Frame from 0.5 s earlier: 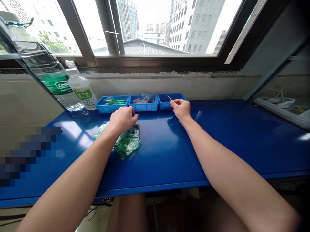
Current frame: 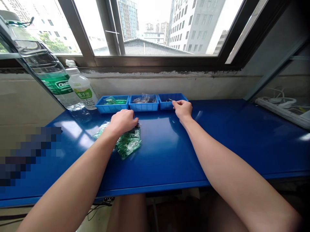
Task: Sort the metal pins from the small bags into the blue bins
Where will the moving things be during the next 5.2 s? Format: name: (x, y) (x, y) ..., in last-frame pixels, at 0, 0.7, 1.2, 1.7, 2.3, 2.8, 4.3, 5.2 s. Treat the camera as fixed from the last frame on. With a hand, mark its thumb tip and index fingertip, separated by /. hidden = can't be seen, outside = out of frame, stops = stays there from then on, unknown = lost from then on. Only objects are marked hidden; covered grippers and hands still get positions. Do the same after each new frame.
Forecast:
left hand: (138, 118)/(133, 120) (132, 123)/(126, 125) (128, 125)/(126, 125) (132, 120)/(131, 120) (148, 115)/(145, 115) (147, 112)/(141, 118) (143, 117)/(141, 117) (129, 124)/(132, 124)
right hand: (173, 101)/(173, 105) (169, 101)/(169, 104) (156, 112)/(156, 115) (156, 114)/(156, 117) (148, 117)/(147, 118) (148, 117)/(148, 118) (173, 100)/(172, 104) (159, 106)/(160, 113)

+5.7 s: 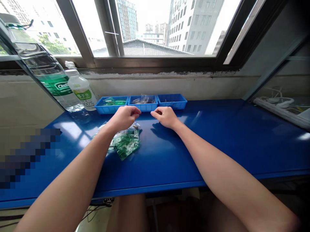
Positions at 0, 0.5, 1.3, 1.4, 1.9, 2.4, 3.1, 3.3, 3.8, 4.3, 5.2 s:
thin metal pin: hidden (145, 113) (144, 111) (148, 109) (169, 99) hidden hidden hidden hidden hidden hidden
left hand: (138, 115)/(140, 115) (144, 113)/(145, 112) (141, 108)/(143, 107) (142, 108)/(142, 106) (142, 115)/(142, 115) (142, 118)/(141, 118) (144, 125)/(139, 126) (142, 124)/(140, 125) (142, 115)/(142, 117) (149, 112)/(146, 113) (149, 116)/(147, 119)
right hand: (151, 112)/(154, 117) (145, 117)/(144, 121) (146, 114)/(150, 119) (150, 110)/(152, 116) (170, 101)/(168, 105) (169, 101)/(169, 105) (162, 106)/(162, 109) (156, 111)/(156, 114) (148, 118)/(148, 119) (143, 119)/(146, 122) (149, 116)/(150, 119)

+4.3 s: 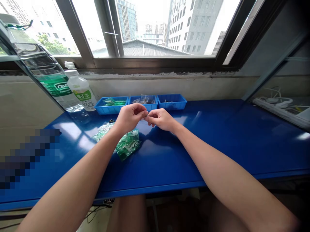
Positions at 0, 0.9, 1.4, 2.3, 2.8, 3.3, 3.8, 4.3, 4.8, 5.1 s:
small clear bag of pins: (147, 116) (148, 117) (147, 113) (135, 95) (141, 99) hidden hidden hidden hidden hidden
small green plastic bag: hidden hidden hidden hidden hidden (133, 134) (133, 134) (137, 133) (145, 116) (145, 116)
left hand: (149, 113)/(146, 113) (150, 116)/(147, 120) (145, 114)/(144, 117) (139, 109)/(135, 96) (140, 112)/(138, 102) (133, 109)/(137, 108) (136, 111)/(139, 112) (136, 112)/(139, 112) (143, 109)/(143, 109) (146, 115)/(143, 114)
right hand: (143, 119)/(146, 122) (149, 117)/(150, 119) (150, 115)/(150, 109) (153, 114)/(151, 115) (148, 120)/(146, 121) (135, 135)/(135, 128) (135, 137)/(132, 127) (143, 136)/(139, 134) (146, 116)/(147, 117) (146, 116)/(147, 117)

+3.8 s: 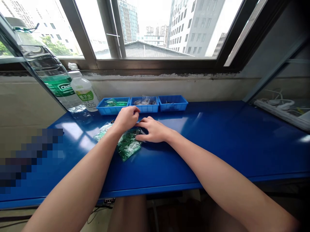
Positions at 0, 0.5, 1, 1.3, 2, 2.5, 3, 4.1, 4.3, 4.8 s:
small green plastic bag: (135, 134) (138, 134) (147, 116) (146, 117) (148, 113) (142, 105) (113, 94) (115, 101) stops
small green plastic bag: (130, 150) (130, 150) (130, 150) (130, 150) (130, 150) (130, 150) (130, 150) (130, 150) (128, 153) (139, 140)
left hand: (138, 112)/(141, 112) (137, 113)/(140, 113) (145, 110)/(145, 110) (147, 116)/(145, 115) (147, 115)/(144, 110) (139, 107)/(137, 106) (121, 108)/(112, 95) (130, 110)/(130, 108) (129, 110)/(130, 108) (134, 112)/(135, 110)
right hand: (137, 138)/(134, 127) (144, 137)/(141, 135) (147, 117)/(149, 117) (148, 117)/(149, 118) (151, 114)/(154, 108) (151, 116)/(149, 111) (149, 120)/(147, 115) (130, 151)/(124, 134) (127, 163)/(118, 147) (148, 139)/(138, 134)

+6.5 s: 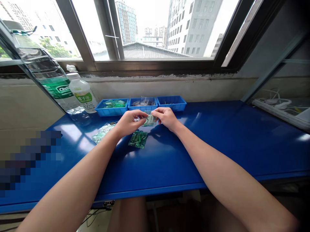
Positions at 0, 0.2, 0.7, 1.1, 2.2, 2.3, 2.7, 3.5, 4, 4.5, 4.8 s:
small green plastic bag: (150, 120) (147, 118) (147, 118) (145, 119) (112, 92) (114, 94) (119, 102) stops
small green plastic bag: hidden hidden hidden hidden (147, 121) (147, 121) (145, 121) (146, 120) (150, 116) stops
left hand: (147, 119)/(149, 118) (147, 117)/(144, 113) (148, 117)/(143, 120) (146, 118)/(140, 122) (118, 104)/(117, 93) unknown
right hand: (150, 112)/(152, 116) (149, 115)/(150, 116) (148, 116)/(150, 116) (150, 120)/(147, 119) (152, 115)/(151, 113) (152, 116)/(151, 113) (150, 121)/(147, 115) (147, 119)/(147, 120) (152, 110)/(152, 117) (149, 114)/(150, 114) (150, 113)/(151, 113)

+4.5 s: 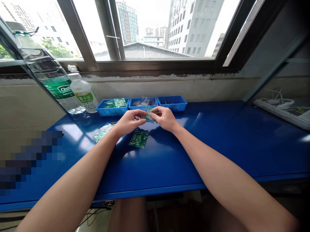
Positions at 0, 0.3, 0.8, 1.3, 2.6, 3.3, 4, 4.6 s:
small green plastic bag: (150, 115) (151, 114) (147, 101) (129, 90) hidden (109, 83) (109, 103) (109, 103)
left hand: (149, 120)/(148, 116) (148, 122)/(149, 116) (145, 118)/(146, 107) (136, 112)/(131, 96) (146, 102)/(138, 103) (109, 86)/(109, 88) (114, 106)/(115, 110) (134, 127)/(138, 130)
right hand: (149, 114)/(150, 114) (151, 113)/(152, 113) (156, 110)/(155, 106) (151, 115)/(150, 112) (148, 122)/(147, 120) (148, 122)/(147, 120) (148, 122)/(147, 120) (141, 145)/(139, 132)

